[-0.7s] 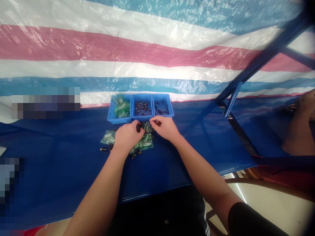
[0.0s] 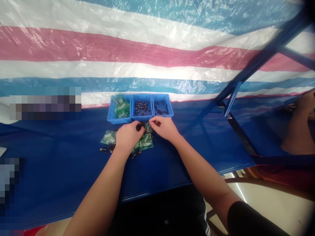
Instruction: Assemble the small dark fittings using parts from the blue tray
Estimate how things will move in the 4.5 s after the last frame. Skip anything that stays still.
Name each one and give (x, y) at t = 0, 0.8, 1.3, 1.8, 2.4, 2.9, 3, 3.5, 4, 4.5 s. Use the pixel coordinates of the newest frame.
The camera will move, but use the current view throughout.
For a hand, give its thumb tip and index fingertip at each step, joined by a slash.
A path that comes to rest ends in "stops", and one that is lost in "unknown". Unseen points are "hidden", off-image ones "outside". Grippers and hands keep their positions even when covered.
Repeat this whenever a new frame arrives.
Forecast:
small dark fitting: (149, 121) (161, 110) hidden hidden hidden hidden hidden hidden hidden hidden
left hand: (142, 127)/(140, 126) (144, 123)/(143, 117) (145, 125)/(146, 123) (146, 125)/(146, 123) (147, 125)/(147, 123) (146, 124)/(146, 122) (145, 124)/(146, 123) (146, 124)/(145, 120) stops
right hand: (152, 123)/(149, 123) (162, 111)/(161, 108) (157, 129)/(157, 130) (154, 130)/(154, 129) (150, 122)/(147, 121) stops

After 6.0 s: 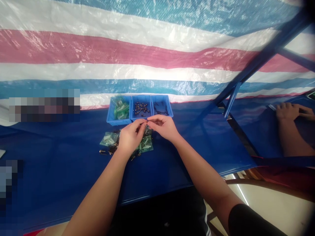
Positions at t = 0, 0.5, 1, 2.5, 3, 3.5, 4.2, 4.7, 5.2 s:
right hand: (148, 124)/(147, 121) (148, 123)/(148, 121) (148, 124)/(147, 120) (147, 124)/(146, 121) (147, 124)/(146, 121) (147, 126)/(145, 121) (148, 124)/(147, 121) (148, 127)/(149, 128) (155, 128)/(153, 128)

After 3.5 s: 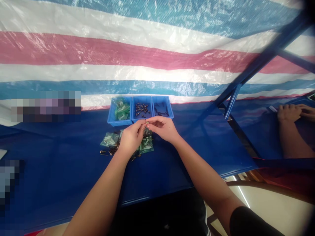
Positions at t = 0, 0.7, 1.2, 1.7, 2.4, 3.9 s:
right hand: (148, 127)/(146, 122) (148, 125)/(147, 122) (149, 128)/(150, 129) (155, 129)/(154, 129) (155, 130)/(153, 129) (149, 124)/(150, 125)

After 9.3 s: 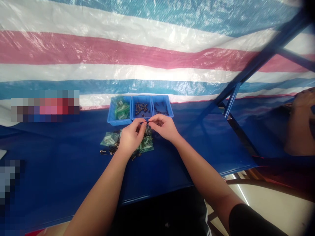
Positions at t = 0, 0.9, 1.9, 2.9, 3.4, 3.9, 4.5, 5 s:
right hand: (149, 124)/(150, 122) (149, 125)/(149, 122) (149, 123)/(149, 120) (149, 123)/(149, 120) (150, 123)/(149, 120) (150, 121)/(148, 119) (151, 119)/(151, 112) (149, 124)/(148, 118)

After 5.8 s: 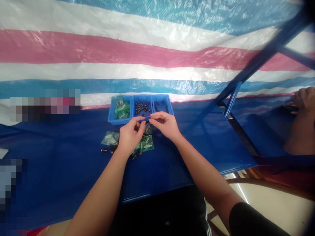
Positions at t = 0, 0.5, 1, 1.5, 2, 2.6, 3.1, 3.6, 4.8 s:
small dark fitting: (147, 120) (147, 120) (148, 121) (148, 121) (148, 121) (148, 121) (148, 120) (148, 120) (159, 112)
right hand: (150, 121)/(151, 117) (150, 122)/(151, 118) (150, 122)/(151, 119) (150, 122)/(150, 118) (149, 122)/(150, 119) (150, 120)/(150, 122) (151, 120)/(150, 120) (150, 121)/(150, 121) (160, 112)/(160, 111)

